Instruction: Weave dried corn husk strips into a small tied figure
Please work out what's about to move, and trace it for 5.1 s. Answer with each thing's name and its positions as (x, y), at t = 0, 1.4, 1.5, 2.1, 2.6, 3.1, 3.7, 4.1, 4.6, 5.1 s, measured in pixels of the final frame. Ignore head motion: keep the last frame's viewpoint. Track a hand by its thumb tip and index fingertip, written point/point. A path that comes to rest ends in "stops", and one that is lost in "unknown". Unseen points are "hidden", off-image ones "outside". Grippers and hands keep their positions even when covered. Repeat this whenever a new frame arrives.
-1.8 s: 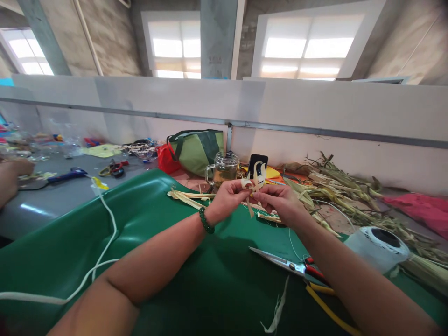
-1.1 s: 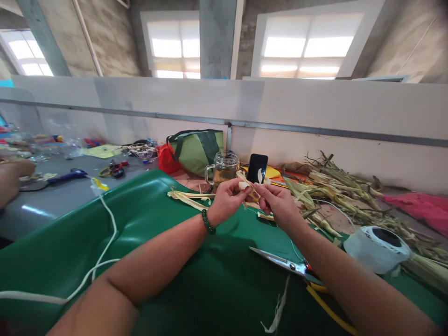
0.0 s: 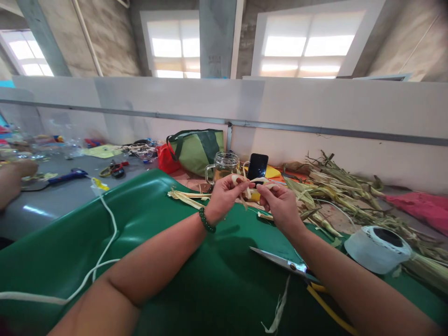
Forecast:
woven corn husk strip figure: (250, 184) (250, 189) (249, 190) (252, 194) (251, 201) (258, 194) (255, 200) (256, 205) (256, 194) (251, 187)
left hand: (255, 183)/(248, 187) (261, 197)/(251, 191) (260, 198)/(250, 190) (258, 201)/(256, 188) (245, 203)/(250, 170) (250, 207)/(259, 191) (270, 217)/(268, 218) (270, 220)/(265, 223) (266, 202)/(261, 205) (257, 190)/(253, 190)
right hand: (256, 184)/(259, 195) (254, 196)/(251, 202) (253, 196)/(250, 200) (257, 196)/(260, 205) (255, 202)/(249, 204) (260, 190)/(261, 199) (262, 192)/(263, 199) (276, 173)/(280, 182) (260, 189)/(262, 191) (279, 172)/(280, 179)

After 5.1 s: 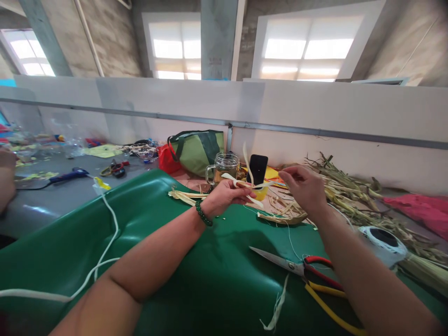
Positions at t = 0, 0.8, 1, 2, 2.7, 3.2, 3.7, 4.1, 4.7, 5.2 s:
woven corn husk strip figure: (251, 188) (243, 184) (247, 186) (252, 192) (255, 196) (248, 205) (258, 201) (254, 197) (256, 202) (255, 198)
left hand: (257, 191)/(253, 191) (249, 178)/(248, 181) (253, 182)/(251, 187) (255, 191)/(254, 188) (261, 198)/(258, 200) (255, 210)/(251, 214) (273, 221)/(258, 224) (264, 199)/(260, 206) (267, 207)/(262, 213) (261, 193)/(262, 206)
right hand: (279, 173)/(280, 181) (267, 225)/(284, 234) (261, 205)/(270, 220) (250, 200)/(254, 207) (266, 185)/(271, 196) (250, 203)/(249, 203) (258, 193)/(262, 198) (258, 186)/(269, 206) (257, 184)/(274, 200) (265, 178)/(271, 200)

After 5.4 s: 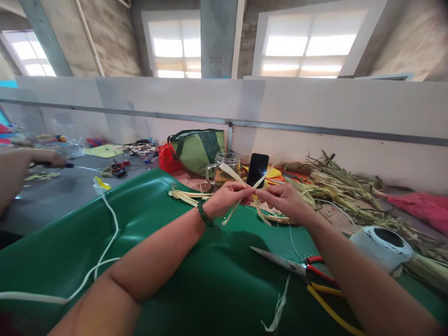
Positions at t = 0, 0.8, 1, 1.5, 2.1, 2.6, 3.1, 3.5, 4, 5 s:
woven corn husk strip figure: (251, 189) (247, 188) (246, 190) (249, 192) (253, 196) (250, 198) (263, 186) (253, 193) (250, 212) (253, 200)
left hand: (259, 190)/(256, 197) (256, 188)/(252, 191) (255, 189)/(250, 190) (257, 191)/(251, 196) (262, 202)/(256, 205) (259, 210)/(255, 205) (250, 182)/(246, 187) (259, 185)/(257, 199) (262, 214)/(254, 217) (263, 198)/(257, 206)
right hand: (254, 191)/(266, 206) (246, 206)/(255, 218) (246, 206)/(255, 220) (247, 202)/(264, 213) (257, 186)/(266, 202) (260, 185)/(272, 204) (264, 179)/(268, 190) (256, 188)/(260, 196) (320, 161)/(318, 180) (271, 191)/(271, 207)

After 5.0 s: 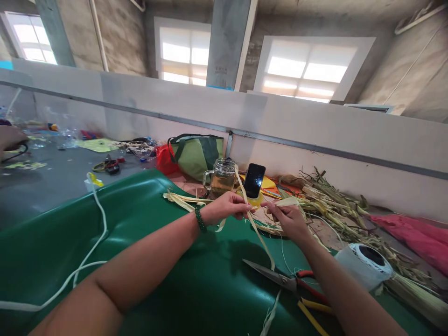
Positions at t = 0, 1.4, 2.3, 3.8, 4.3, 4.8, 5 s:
right hand: (267, 203)/(266, 218) (265, 207)/(257, 208) (258, 208)/(256, 212) unknown

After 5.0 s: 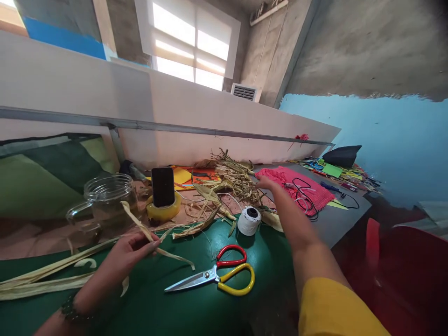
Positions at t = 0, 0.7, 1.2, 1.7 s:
large pale corn husk leaf: (272, 221) (277, 252) (264, 236) (264, 236)
right hand: (252, 182)/(253, 180) (262, 234)/(260, 230) (274, 216)/(272, 213) (270, 191)/(274, 195)

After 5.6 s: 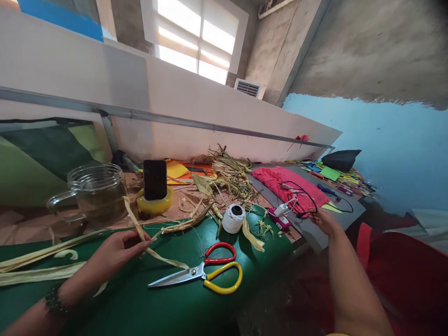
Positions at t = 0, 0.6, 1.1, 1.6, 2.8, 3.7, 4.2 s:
black power cord with plug: (301, 200) (295, 199) (291, 198) (289, 196) hidden (287, 194) (286, 194)

